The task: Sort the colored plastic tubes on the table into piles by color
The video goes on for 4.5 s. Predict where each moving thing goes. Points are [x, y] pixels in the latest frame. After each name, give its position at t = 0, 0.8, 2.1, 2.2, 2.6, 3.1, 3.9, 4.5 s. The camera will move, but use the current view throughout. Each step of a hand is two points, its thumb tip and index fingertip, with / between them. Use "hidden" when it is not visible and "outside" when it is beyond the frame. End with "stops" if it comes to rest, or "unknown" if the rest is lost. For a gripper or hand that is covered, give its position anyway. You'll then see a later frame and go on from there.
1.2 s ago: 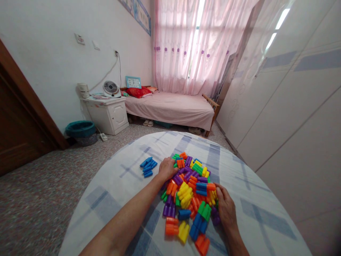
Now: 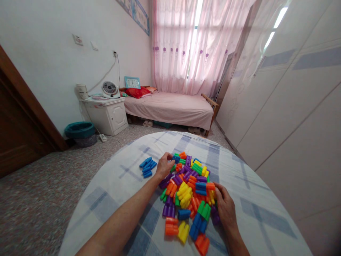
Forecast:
blue tube block: [175, 159] [148, 163] hidden hidden hidden hidden hidden hidden
bunch of blue tube blocks: [148, 167] [149, 167] [153, 157] stops
bunch of green tube blocks: [176, 155] [176, 155] [177, 156] [175, 155] [144, 175] [142, 177] [139, 179] [136, 181]
left hand: [172, 161]/[173, 158] [152, 172]/[147, 158] [177, 162]/[179, 156] [175, 161]/[177, 155] [146, 169]/[149, 166] [144, 177]/[148, 171] [149, 174]/[153, 169] [173, 169]/[173, 165]

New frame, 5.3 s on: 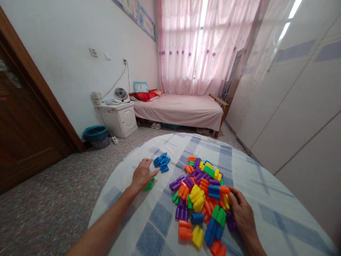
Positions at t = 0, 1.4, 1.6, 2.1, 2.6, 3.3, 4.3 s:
green tube block: [192, 164] [193, 164] [188, 163] [150, 169] stops
left hand: [157, 170]/[154, 161] [191, 166]/[193, 162] [186, 164]/[187, 162] [152, 168]/[153, 167] [175, 164]/[177, 162] [192, 168]/[193, 163] [192, 160]/[196, 155]

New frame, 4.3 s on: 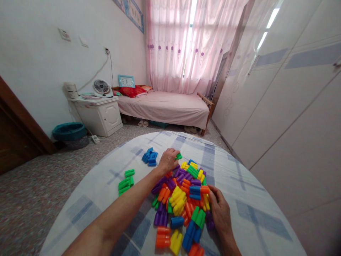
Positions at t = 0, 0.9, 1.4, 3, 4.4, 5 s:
green tube block: [179, 156] [120, 178] [119, 182] stops
yellow tube block: hidden [177, 192] [177, 192] [171, 198] [153, 203] [121, 227]
left hand: [176, 160]/[180, 155] [124, 177]/[124, 173] [145, 188]/[149, 183] [166, 196]/[170, 196] [150, 196]/[153, 196] [125, 195]/[123, 178]

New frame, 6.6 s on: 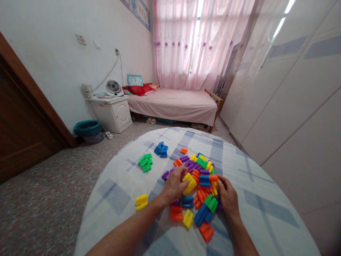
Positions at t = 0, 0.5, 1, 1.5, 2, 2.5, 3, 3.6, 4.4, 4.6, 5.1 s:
yellow tube block: [142, 202] [142, 202] [142, 202] [142, 202] [143, 201] [140, 198] [138, 196] stops
joined yellow tube blocks: [189, 183] [167, 174] [144, 178] [138, 188] [142, 181] [131, 186] stops
yellow tube block: hidden [189, 183] [189, 183] [189, 183] [189, 183] [189, 183] [192, 183] [154, 178] [145, 178] [143, 178] [138, 178]
left hand: [186, 181]/[188, 173] [164, 169]/[162, 165] [144, 168]/[145, 165] [144, 175]/[144, 173] [149, 206]/[149, 182] [162, 189]/[162, 178] [193, 188]/[190, 181] [155, 182]/[155, 177] [160, 162]/[158, 147] [165, 158]/[162, 148] [162, 154]/[160, 144]

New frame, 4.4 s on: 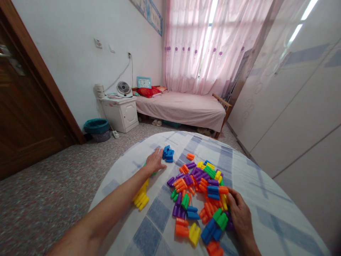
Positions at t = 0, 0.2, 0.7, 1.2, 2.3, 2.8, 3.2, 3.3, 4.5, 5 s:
bunch of green tube blocks: [153, 174] [153, 174] [153, 174] [157, 164] [159, 161] stops
yellow tube block: [150, 183] [147, 183] [142, 182] stops
green tube block: [185, 201] [185, 201] [185, 201] [185, 201] [170, 170] [153, 159] [150, 168] [150, 168] [150, 168] [152, 159]
green tube block: [174, 196] [174, 196] [174, 196] [174, 196] [174, 196] [174, 196] [176, 195] [177, 194] [153, 159] [154, 157]
left hand: [165, 166]/[164, 151] [171, 162]/[168, 152] [168, 158]/[167, 147] [157, 174]/[159, 160] [168, 171]/[167, 171] [154, 160]/[154, 159] [176, 198]/[175, 194] [176, 198]/[175, 194] [152, 169]/[150, 163] [153, 161]/[153, 155]

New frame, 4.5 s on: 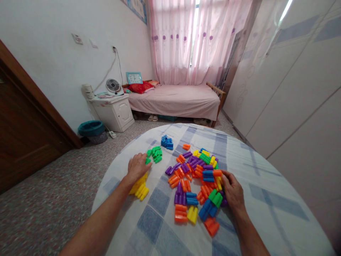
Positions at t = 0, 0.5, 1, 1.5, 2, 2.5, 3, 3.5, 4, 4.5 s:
green tube block: [148, 161] [149, 153] [149, 156] stops
heap of multicolored tube blocks: [198, 186] [198, 186] [198, 186] [198, 186] [194, 186] [195, 184] [194, 183] [194, 184] [193, 188] [190, 187]
left hand: [150, 162]/[147, 158] [150, 155]/[149, 149] [175, 171]/[173, 161] [180, 179]/[180, 170] [181, 175]/[181, 166] [178, 172]/[177, 164] [177, 172]/[176, 163] [177, 171]/[175, 162] [176, 170]/[174, 162] [173, 170]/[180, 166]
right hand: [223, 175]/[219, 172] [224, 175]/[220, 172] [224, 175]/[219, 172] [223, 175]/[220, 172] [206, 177]/[206, 167] [212, 153]/[211, 149] [199, 157]/[199, 153] [188, 153]/[187, 149] [183, 154]/[180, 154] [188, 198]/[183, 184]

